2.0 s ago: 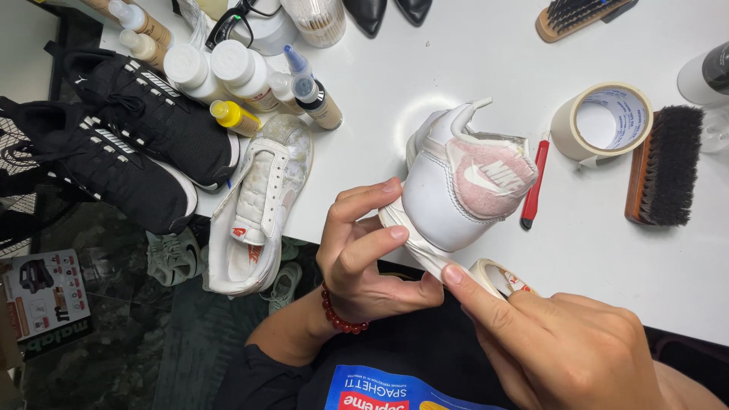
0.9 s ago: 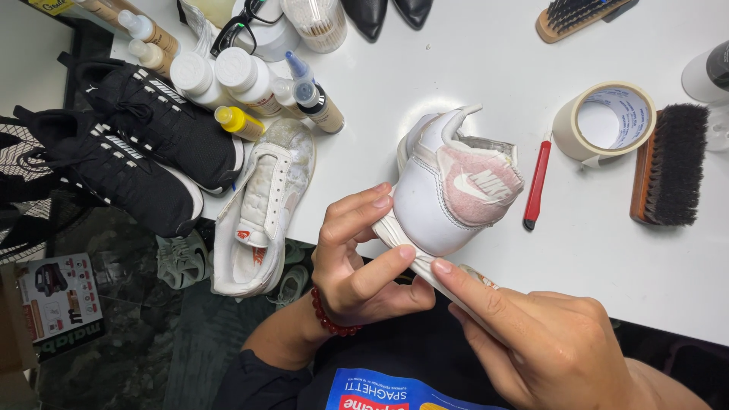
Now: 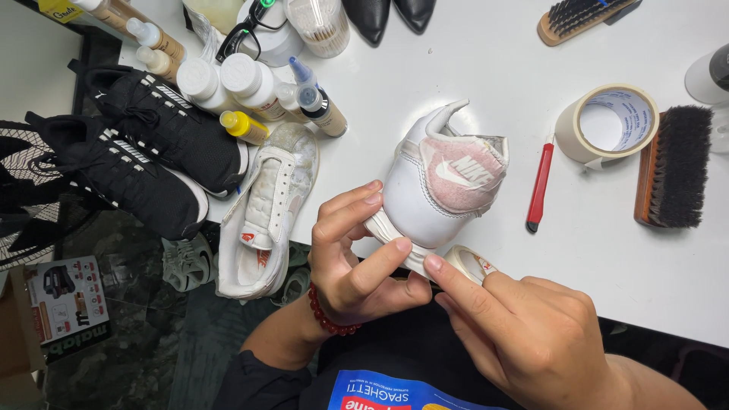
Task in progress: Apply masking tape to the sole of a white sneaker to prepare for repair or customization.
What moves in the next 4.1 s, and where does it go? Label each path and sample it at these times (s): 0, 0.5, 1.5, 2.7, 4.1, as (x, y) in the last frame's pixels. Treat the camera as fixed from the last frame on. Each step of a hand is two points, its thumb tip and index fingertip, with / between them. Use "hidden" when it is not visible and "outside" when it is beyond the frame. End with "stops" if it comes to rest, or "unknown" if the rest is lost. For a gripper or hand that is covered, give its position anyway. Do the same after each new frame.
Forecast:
white and pink Nike sneaker: (440, 184) (436, 185) (416, 188) (416, 193) (442, 148)
narrow masking tape roll with orange label: (469, 268) (475, 265) (461, 263) (459, 273) (442, 253)
red utility knife: (540, 187) (540, 187) (540, 187) (540, 187) (482, 249)
left hand: (436, 266)/(405, 241) (424, 260)/(405, 249) (404, 268)/(348, 236) (405, 273)/(395, 265) (422, 215)/(385, 191)
right hand: (448, 300)/(433, 258) (447, 296)/(424, 255) (444, 287)/(410, 263) (438, 290)/(435, 254) (511, 239)/(505, 222)

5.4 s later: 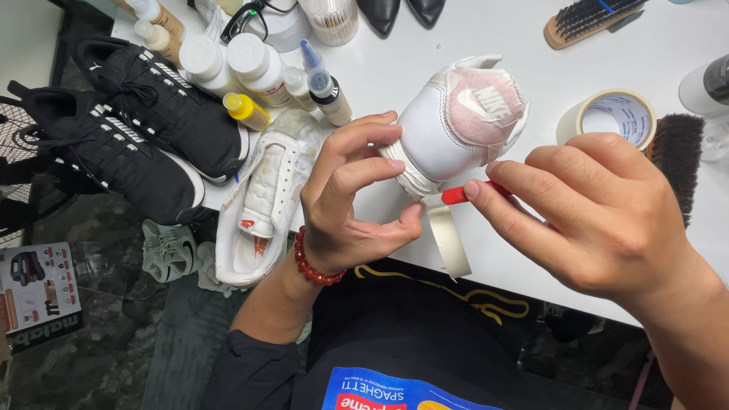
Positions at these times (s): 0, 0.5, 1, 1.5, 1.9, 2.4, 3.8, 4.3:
white and pink Nike sneaker: (456, 125) (449, 129) (451, 126) (431, 116) (399, 106) (398, 100) (434, 105) (445, 141)
narrow masking tape roll with orange label: (449, 239) (450, 241) (469, 250) (455, 246) (542, 242) (548, 234) (533, 225) (552, 232)
red utility knife: (467, 194) (474, 187) (504, 214) (507, 200) (634, 211) (647, 213) (620, 205) (609, 191)
left hand: (420, 198)/(395, 161) (414, 202)/(389, 161) (432, 205)/(404, 171) (412, 190)/(405, 172) (385, 177)/(354, 149) (392, 184)/(392, 164) (394, 175)/(375, 137) (336, 129)/(358, 122)
right hand: (500, 199)/(471, 180) (515, 182)/(489, 167) (443, 211)/(456, 189) (456, 209)/(460, 215) (563, 205)/(562, 193) (589, 197)/(584, 194) (569, 196)/(568, 192) (566, 191)/(563, 197)

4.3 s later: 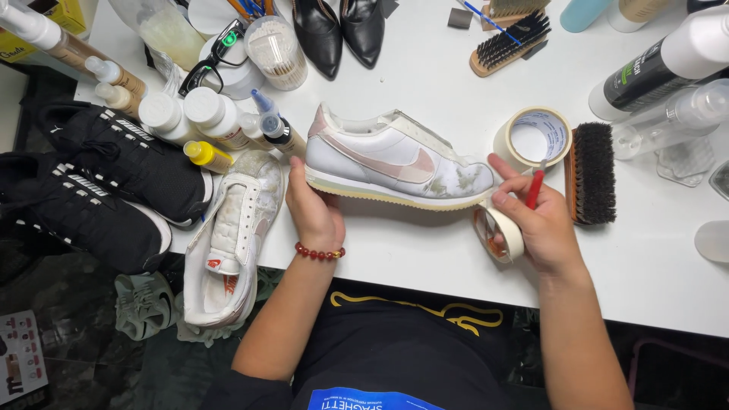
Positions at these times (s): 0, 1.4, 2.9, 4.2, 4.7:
white and pink Nike sneaker: (393, 163) (446, 238) (408, 284) (413, 300) (413, 300)
narrow masking tape roll with orange label: (498, 232) (608, 259) (466, 301) (481, 307) (471, 286)
red utility knife: (534, 189) (661, 181) (501, 243) (514, 229) (510, 218)
left hand: (294, 163)/(315, 155) (374, 333)/(372, 243) (405, 232)/(421, 227) (407, 239)/(421, 245) (432, 234)/(421, 238)
right hand: (503, 194)/(502, 200) (623, 194)/(608, 207) (455, 262)/(455, 262) (469, 254)/(465, 252) (447, 246)/(447, 205)

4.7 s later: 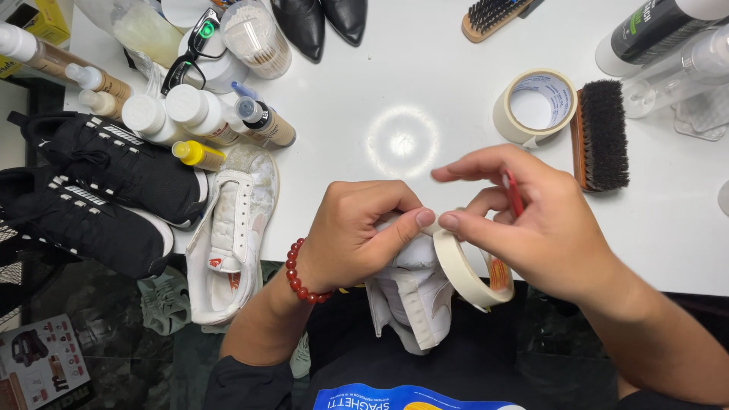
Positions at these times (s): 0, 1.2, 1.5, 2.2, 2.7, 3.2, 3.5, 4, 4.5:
white and pink Nike sneaker: (412, 287) (410, 271) (413, 269) (407, 260) stops
narrow masking tape roll with orange label: (474, 269) (493, 234) (491, 241) (497, 238) (503, 232) (504, 237) (502, 239) (498, 237) (497, 236)
red utility knife: (514, 194) (523, 299) (502, 295) (507, 297) (513, 290) (518, 299) (518, 303) (510, 301) (504, 303)
left hand: (428, 217)/(419, 222) (395, 198)/(393, 205) (390, 201)/(395, 210) (389, 204)/(387, 208) (389, 206)/(387, 208) (389, 213)/(387, 213) (390, 215)/(386, 213) (391, 214)/(387, 214) (393, 213)/(366, 210)
right hand: (447, 229)/(446, 183) (485, 261)/(471, 225) (482, 279)/(453, 236) (483, 274)/(453, 232) (496, 268)/(462, 226) (506, 281)/(466, 238) (505, 279)/(470, 244) (498, 284)/(462, 243) (490, 286)/(462, 245)

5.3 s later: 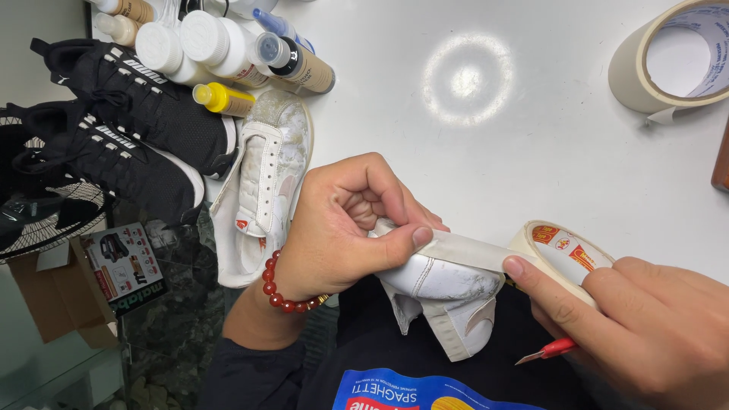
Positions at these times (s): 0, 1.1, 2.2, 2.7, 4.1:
narrow masking tape roll with orange label: (563, 260) (564, 256) (554, 245) (539, 234) (525, 244)
red utility knife: (557, 347) (555, 342) (545, 328) (529, 306) (547, 305)
left hand: (424, 231)/(399, 217) (428, 245)/(443, 244) (423, 240)/(419, 237) (416, 235)/(412, 235) (438, 243)/(434, 235)
right hand: (540, 324)/(514, 267) (547, 313)/(513, 257) (547, 273)/(501, 243) (532, 264)/(487, 233) (520, 290)/(474, 241)

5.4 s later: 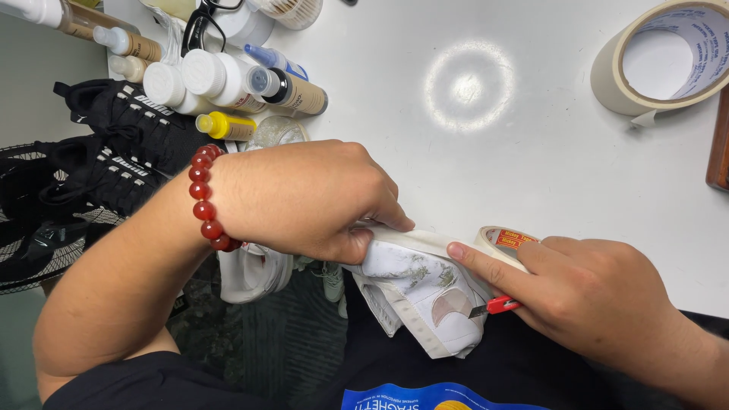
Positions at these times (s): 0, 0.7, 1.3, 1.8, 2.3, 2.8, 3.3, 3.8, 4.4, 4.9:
white and pink Nike sneaker: (421, 290) (420, 294) (430, 293) (429, 296) (428, 294) (432, 293) (431, 295) (434, 296) (441, 298) (440, 300)
narrow masking tape roll with orange label: (509, 248) (507, 248) (536, 241) (516, 247) (514, 245) (517, 245) (512, 249) (505, 261) (509, 273) (504, 269)
red utility knife: (501, 304) (502, 310) (530, 304) (505, 308) (504, 308) (513, 302) (499, 312) (497, 323) (525, 337) (527, 326)
left hand: (360, 243)/(407, 227) (383, 247)/(384, 235) (378, 246)/(398, 243) (375, 252)/(373, 242) (387, 240)/(380, 232) (381, 254)/(367, 239) (385, 246)/(380, 236) (396, 249)/(380, 243) (409, 254)/(390, 245) (404, 259)/(394, 244)
right hand: (499, 281)/(448, 243) (501, 282)/(451, 249) (526, 285)/(475, 245) (507, 274)/(464, 250) (506, 272)/(461, 246) (500, 282)/(462, 242) (503, 278)/(462, 255) (492, 297)/(463, 262) (513, 328)/(467, 272) (511, 312)/(462, 269)

